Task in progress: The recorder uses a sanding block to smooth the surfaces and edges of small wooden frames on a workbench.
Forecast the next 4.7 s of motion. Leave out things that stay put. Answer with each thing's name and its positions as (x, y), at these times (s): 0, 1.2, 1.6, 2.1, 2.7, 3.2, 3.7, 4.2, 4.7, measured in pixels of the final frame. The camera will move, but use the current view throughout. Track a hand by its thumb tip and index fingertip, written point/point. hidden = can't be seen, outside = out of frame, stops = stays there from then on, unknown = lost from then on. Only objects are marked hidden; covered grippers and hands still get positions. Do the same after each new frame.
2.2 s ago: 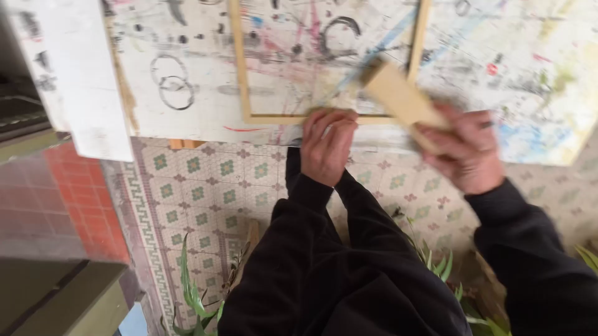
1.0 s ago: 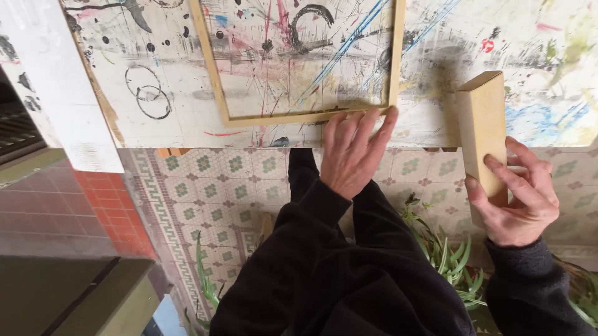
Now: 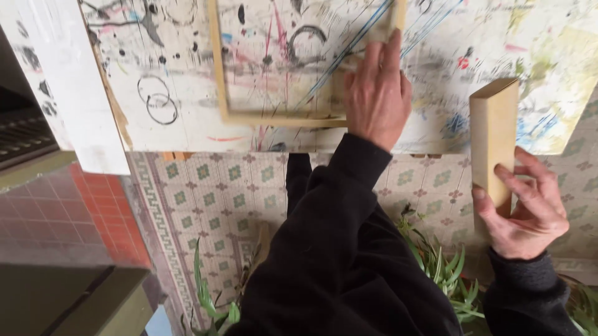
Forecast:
rectangular wooden frame: (306, 51) (283, 70) (295, 76) (303, 75) (284, 69) (285, 71) (289, 71) (298, 65) (296, 67)
sanding block: (493, 154) (352, 111) (347, 94) (356, 96) (344, 118) (336, 122) (335, 118) (350, 99) (349, 92)
left hand: (392, 75)/(388, 38) (326, 156)/(314, 134) (330, 162)/(317, 138) (331, 161)/(322, 138) (327, 158)/(315, 134) stops
right hand: (474, 191)/(494, 173) (369, 144)/(363, 131) (357, 145)/(349, 132) (361, 146)/(355, 131) (374, 155)/(366, 135) (358, 156)/(353, 138) (357, 155)/(351, 137) (359, 143)/(359, 129) (358, 144)/(354, 129)

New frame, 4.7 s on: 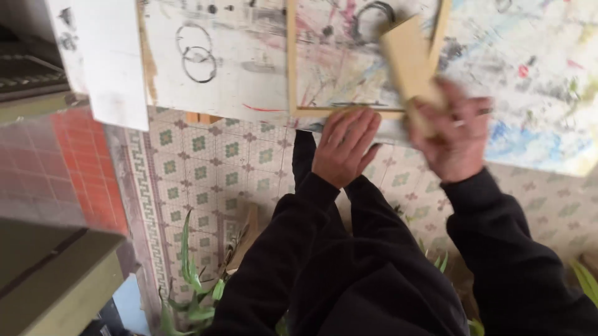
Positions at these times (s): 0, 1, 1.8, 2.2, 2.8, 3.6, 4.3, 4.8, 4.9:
rectangular wooden frame: (367, 41) (367, 43) (367, 43) (351, 40) (366, 46) (366, 45) (346, 38) (345, 39) (357, 47)
sanding block: (415, 78) (430, 86) (429, 88) (414, 114) (434, 92) (429, 94) (408, 112) (398, 118) (427, 102)
right hand: (409, 134)/(413, 116) (407, 137)/(411, 116) (413, 137)/(418, 123) (422, 144)/(424, 130) (419, 141)/(422, 124) (414, 142)/(419, 122) (418, 147)/(421, 131) (416, 153)/(416, 136) (417, 147)/(418, 127)

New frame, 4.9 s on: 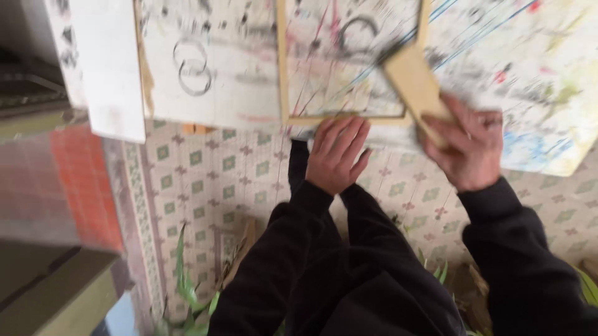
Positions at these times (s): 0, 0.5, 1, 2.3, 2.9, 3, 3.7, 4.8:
sanding block: (422, 97) (422, 101) (418, 103) (489, 156) (484, 160) (485, 160) (485, 162) (432, 83)
left hand: (366, 144)/(363, 119) (368, 142)/(366, 117) (370, 141)/(366, 114) (422, 122)/(406, 107) (422, 128)/(417, 121) (419, 142)/(410, 139) (418, 156)/(419, 128) (373, 144)/(357, 121)
right hand: (415, 142)/(415, 122) (419, 138)/(417, 124) (421, 143)/(424, 120) (477, 195)/(494, 181) (472, 196)/(489, 178) (473, 196)/(490, 178) (472, 194)/(490, 178) (425, 127)/(434, 107)

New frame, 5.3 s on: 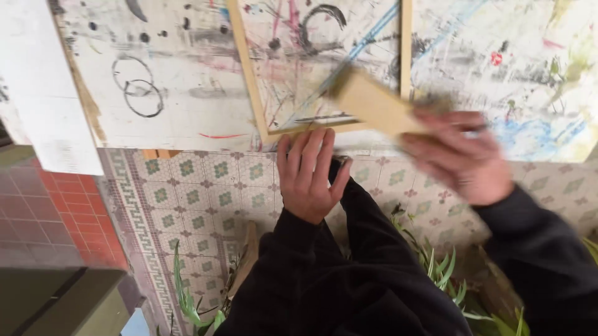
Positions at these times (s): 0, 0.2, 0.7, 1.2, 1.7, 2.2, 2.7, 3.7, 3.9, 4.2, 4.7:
rectangular wooden frame: (323, 50) (327, 44) (339, 43) (329, 27) (362, 13) (417, 75) (431, 93) (417, 90) (419, 94) (411, 93) (425, 95)
sanding block: (394, 116) (382, 99) (417, 80) (496, 162) (470, 172) (344, 97) (345, 81) (345, 114) (318, 115) (313, 123) (336, 97)
left hand: (350, 157)/(331, 131) (351, 159)/(332, 131) (354, 160)/(335, 133) (264, 84)/(240, 91) (270, 107)/(251, 87) (291, 158)/(280, 139) (297, 160)/(291, 143) (288, 158)/(285, 142) (293, 160)/(289, 142) (290, 159)/(286, 143) (290, 163)/(290, 147)
right hand: (408, 154)/(405, 136) (410, 127)/(409, 113) (428, 139)/(430, 119) (505, 195)/(513, 156) (460, 207)/(476, 187) (353, 140)/(349, 115) (346, 120)/(343, 102) (354, 141)/(346, 128) (336, 156)/(320, 136) (330, 159)/(316, 142) (352, 135)/(339, 120)

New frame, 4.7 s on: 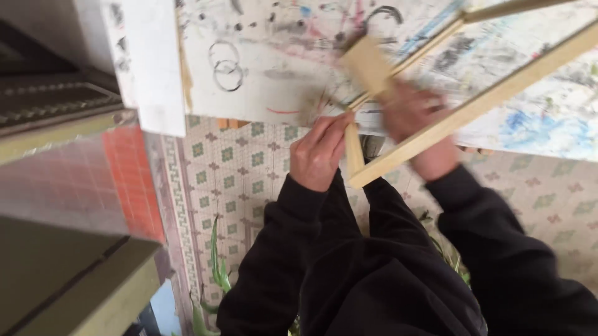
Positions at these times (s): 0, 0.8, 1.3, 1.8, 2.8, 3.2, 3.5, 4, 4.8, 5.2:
rectangular wooden frame: (472, 79) (460, 79) (457, 76) (474, 75) (457, 84) (458, 91) (458, 91) (451, 90) (451, 91) (466, 91)
sanding block: (385, 84) (424, 85) (386, 101) (411, 60) (405, 100) (447, 78) (449, 73) (417, 100) (433, 93) (473, 65)
left hand: (343, 135)/(347, 118) (345, 133)/(345, 118) (346, 132)/(350, 116) (348, 135)/(351, 118) (352, 134)/(355, 119) (353, 137)/(356, 121) (354, 136)/(356, 122) (361, 136)/(361, 122) (363, 137)/(365, 121) (366, 135)/(368, 120)
right hand: (396, 120)/(386, 104) (432, 105)/(427, 111) (401, 132)/(389, 109) (417, 122)/(413, 107) (412, 116)/(400, 97) (400, 128)/(392, 109) (455, 100)/(458, 82) (458, 90)/(454, 77) (447, 115)/(442, 93) (482, 89)/(482, 67)

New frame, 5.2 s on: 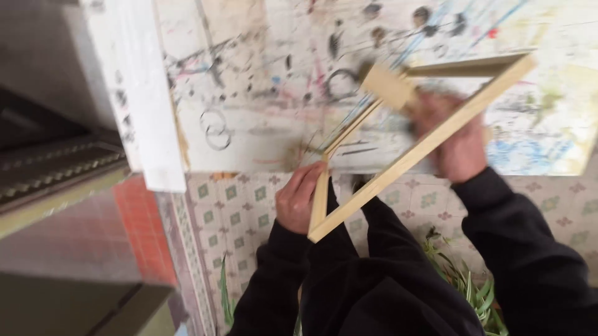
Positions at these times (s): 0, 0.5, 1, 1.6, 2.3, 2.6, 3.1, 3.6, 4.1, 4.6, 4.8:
rectangular wooden frame: (397, 129) (386, 125) (379, 116) (292, 65) (302, 53) (302, 52) (287, 59) (288, 58) (301, 54) (284, 57) (298, 60)
sanding block: (407, 101) (385, 117) (372, 108) (385, 115) (404, 77) (405, 73) (387, 89) (375, 87) (396, 75) (354, 129) (358, 94)
left hand: (323, 174)/(321, 163) (323, 174)/(323, 163) (321, 170)/(317, 157) (299, 149)/(294, 139) (297, 145)/(290, 134) (295, 144)/(288, 135) (294, 144)/(288, 135) (294, 144)/(288, 134) (294, 140)/(287, 130) stops
right hand: (418, 121)/(416, 101) (402, 125)/(394, 118) (391, 136)/(384, 121) (396, 143)/(380, 124) (410, 105)/(402, 85) (410, 99)/(401, 81) (394, 114)/(381, 103) (387, 108)/(374, 100) (411, 109)/(401, 91) (369, 153)/(354, 141) (379, 128)/(366, 111)

